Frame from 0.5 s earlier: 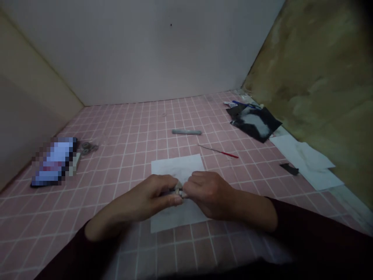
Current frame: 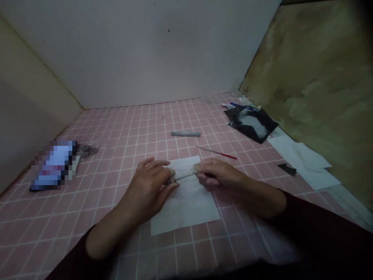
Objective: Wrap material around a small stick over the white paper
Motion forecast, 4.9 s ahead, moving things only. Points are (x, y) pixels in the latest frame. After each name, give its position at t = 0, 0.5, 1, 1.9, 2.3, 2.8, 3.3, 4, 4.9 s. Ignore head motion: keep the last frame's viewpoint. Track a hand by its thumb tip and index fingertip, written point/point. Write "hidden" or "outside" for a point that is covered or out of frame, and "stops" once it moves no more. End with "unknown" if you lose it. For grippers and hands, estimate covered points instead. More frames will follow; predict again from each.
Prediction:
small grey stick with whitish wrapping: (182, 177) (178, 182) (181, 180) (181, 182) (181, 182) (180, 200) (178, 191) (180, 190) (177, 193)
left hand: (177, 183)/(175, 180) (180, 189)/(176, 188) (180, 186)/(177, 182) (179, 189)/(175, 188) (180, 189)/(177, 186) (183, 207)/(175, 215) (183, 199)/(178, 194) (183, 196)/(179, 193) (183, 200)/(181, 190)
right hand: (193, 168)/(205, 182) (192, 178)/(203, 191) (190, 172)/(200, 188) (188, 178)/(201, 192) (189, 176)/(204, 191) (191, 200)/(196, 208) (189, 189)/(201, 201) (192, 181)/(204, 194) (188, 195)/(194, 203)

